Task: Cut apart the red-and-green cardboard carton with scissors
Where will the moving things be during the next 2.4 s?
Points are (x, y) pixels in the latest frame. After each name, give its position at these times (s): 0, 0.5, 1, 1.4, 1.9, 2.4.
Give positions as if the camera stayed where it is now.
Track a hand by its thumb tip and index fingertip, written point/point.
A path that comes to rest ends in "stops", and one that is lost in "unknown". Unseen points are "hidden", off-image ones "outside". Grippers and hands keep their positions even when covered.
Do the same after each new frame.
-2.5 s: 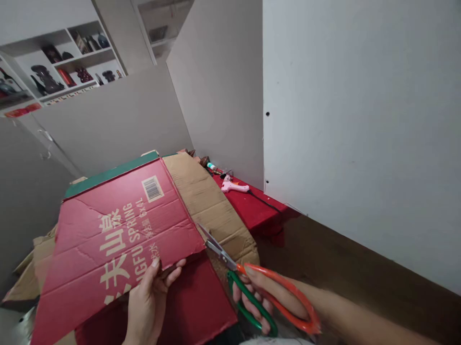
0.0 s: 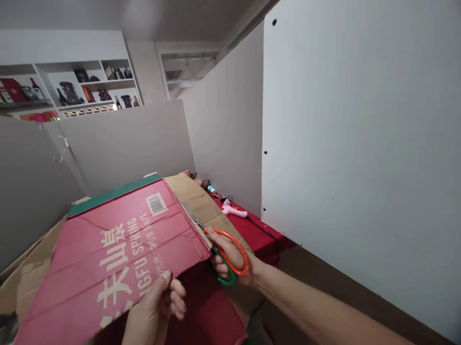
red-and-green cardboard carton: (137, 254) (137, 252) (133, 257) (133, 257) (133, 256) (110, 251)
scissors with orange and green handles: (212, 241) (206, 226) (199, 214) (194, 199) (190, 195) (208, 195)
left hand: (178, 273)/(182, 292) (175, 272)/(179, 296) (174, 276)/(184, 303) (179, 275)/(197, 302) (177, 275)/(194, 307) (104, 279)/(97, 295)
right hand: (204, 228)/(208, 250) (197, 212)/(204, 234) (190, 203)/(196, 222) (185, 189)/(194, 203) (182, 180)/(191, 198) (203, 184)/(206, 202)

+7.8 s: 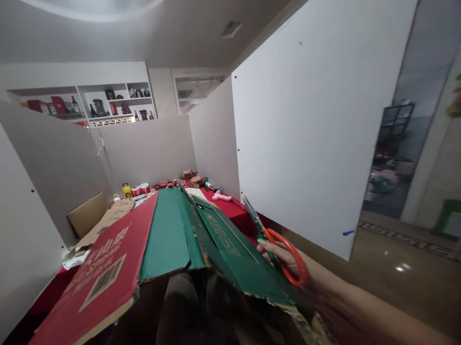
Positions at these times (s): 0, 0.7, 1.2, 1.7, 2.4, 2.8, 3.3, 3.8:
red-and-green cardboard carton: hidden (213, 275) (212, 292) (216, 279) (198, 278) (203, 271) (203, 274) (207, 275)
scissors with orange and green handles: (268, 238) (294, 248) (287, 255) (266, 229) (202, 198) (206, 193) (203, 192) (212, 192)
right hand: (257, 240)/(260, 250) (287, 255)/(281, 255) (283, 263)/(276, 260) (264, 240)/(267, 234) (195, 204)/(196, 199) (199, 199)/(200, 197) (200, 199)/(199, 196) (208, 197)/(208, 195)

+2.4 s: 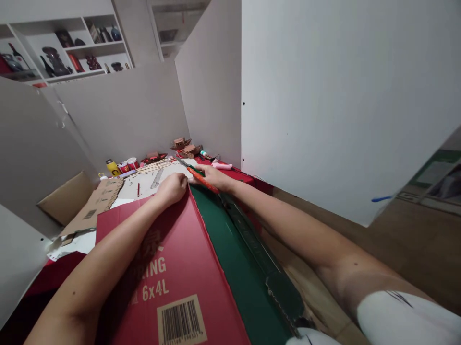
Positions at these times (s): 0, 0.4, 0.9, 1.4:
red-and-green cardboard carton: (198, 268) (203, 260) (203, 265) (208, 266)
scissors with orange and green handles: (196, 174) (200, 168) (196, 167) (208, 166)
left hand: (184, 180)/(185, 188) (191, 173)/(190, 184) (193, 175)/(190, 183) (205, 178)/(200, 188)
right hand: (188, 183)/(188, 177) (193, 177)/(194, 173) (193, 177)/(192, 172) (204, 174)/(204, 170)

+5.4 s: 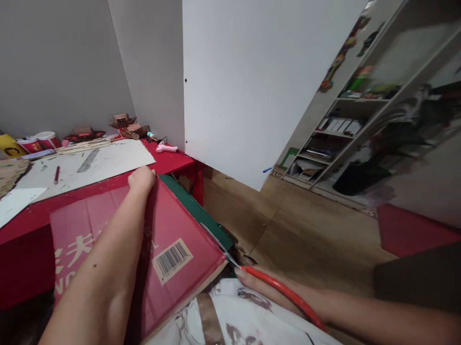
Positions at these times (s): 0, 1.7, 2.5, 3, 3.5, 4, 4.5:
red-and-green cardboard carton: (158, 249) (173, 257) (189, 237) (181, 220) (172, 228) (177, 223) (172, 217)
scissors with orange and green handles: (241, 268) hidden (156, 197) (148, 195) (146, 201) (155, 194) (167, 189)
left hand: (155, 172)/(147, 174) (167, 208)/(166, 206) unknown

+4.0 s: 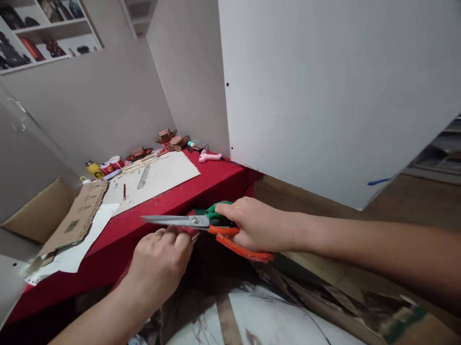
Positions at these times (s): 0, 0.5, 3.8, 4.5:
red-and-green cardboard carton: (245, 268) (239, 262) (120, 204) (158, 203)
scissors with orange and green handles: (211, 224) (225, 219) (83, 160) (114, 168)
left hand: (186, 241)/(185, 247) (201, 220)/(198, 243) (61, 132)/(35, 137) (105, 155)/(93, 165)
right hand: (232, 233)/(228, 229) (234, 228)/(236, 224) (90, 174)/(92, 162) (121, 175)/(122, 171)

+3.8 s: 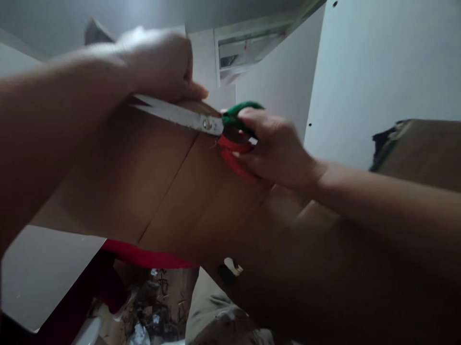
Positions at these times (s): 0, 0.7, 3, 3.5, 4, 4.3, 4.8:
red-and-green cardboard carton: (230, 206) (286, 229) (233, 180) (230, 196) (244, 201) (239, 194) (261, 214)
scissors with orange and green handles: (222, 127) (226, 160) hidden hidden hidden hidden (246, 160)
left hand: (202, 94)/(171, 100) (217, 139)/(193, 150) (220, 143)/(210, 154) unknown
right hand: (222, 149)/(227, 135) (238, 167)/(239, 162) unknown

